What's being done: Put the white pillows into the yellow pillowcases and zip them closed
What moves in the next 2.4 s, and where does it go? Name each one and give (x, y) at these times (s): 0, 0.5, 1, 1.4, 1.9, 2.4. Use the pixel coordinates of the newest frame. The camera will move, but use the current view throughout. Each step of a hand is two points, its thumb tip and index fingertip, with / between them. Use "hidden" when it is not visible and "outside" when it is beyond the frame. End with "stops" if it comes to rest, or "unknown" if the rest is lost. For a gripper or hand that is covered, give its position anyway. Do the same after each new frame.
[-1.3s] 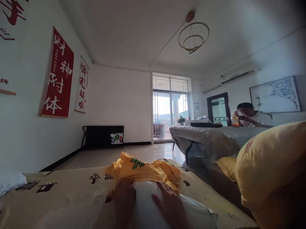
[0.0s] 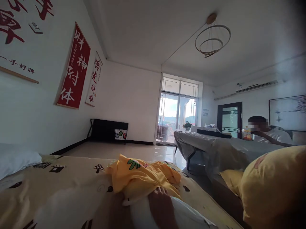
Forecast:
white pillow: (160, 211) outside (177, 195) outside (181, 227) (174, 202)
yellow pillowcase: (139, 177) (145, 174) (130, 170) (139, 180) (137, 183) (127, 176)
left hand: (133, 185)/(132, 180) (134, 198)/(135, 201) (140, 202)/(145, 207) (146, 203)/(151, 203) (154, 216)/(160, 215) (140, 202)/(146, 199)
right hand: (155, 192)/(151, 195) (161, 208)/(162, 194) (144, 185)/(143, 184) outside/(158, 209) outside/(159, 228) (151, 205)/(149, 196)

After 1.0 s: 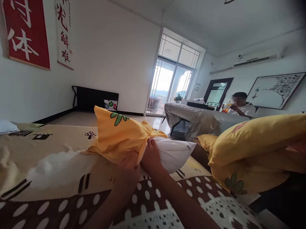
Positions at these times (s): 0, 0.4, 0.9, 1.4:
white pillow: (167, 155) (163, 180) (167, 175) (163, 159)
yellow pillowcase: (122, 137) (132, 145) (129, 147) (119, 141)
left hand: (134, 162)/(138, 166) (139, 162)/(143, 162) (145, 170)/(150, 169) (133, 161)/(138, 158)
right hand: (137, 149)/(136, 147) (151, 180)/(150, 165) (154, 180)/(149, 176) (143, 162)/(141, 156)

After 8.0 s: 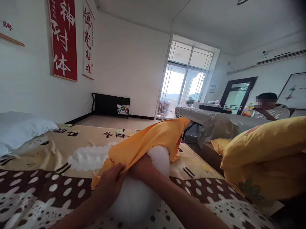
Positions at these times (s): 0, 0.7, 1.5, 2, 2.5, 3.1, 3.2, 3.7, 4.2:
white pillow: (139, 190) (137, 184) (135, 185) (149, 188) (172, 180) (163, 150) (152, 149) (148, 150) (151, 151)
yellow pillowcase: (141, 143) (145, 138) (143, 142) (146, 147) (157, 148) (143, 133) (139, 134) (137, 134) (132, 140)
left hand: (126, 170)/(125, 174) (133, 156)/(127, 163) (113, 181)/(119, 172) (130, 174)/(135, 171) (142, 162)/(145, 157) (132, 155)/(137, 152) (131, 153)/(135, 151) (132, 143)/(135, 139) (137, 149)/(142, 146)
right hand: (126, 161)/(122, 159) (143, 182)/(142, 159) (145, 159)/(143, 157) (162, 163)/(158, 157) (147, 189)/(140, 177) (136, 150)/(136, 154) (129, 160)/(127, 159) (123, 173)/(119, 168) (127, 156)/(118, 152)

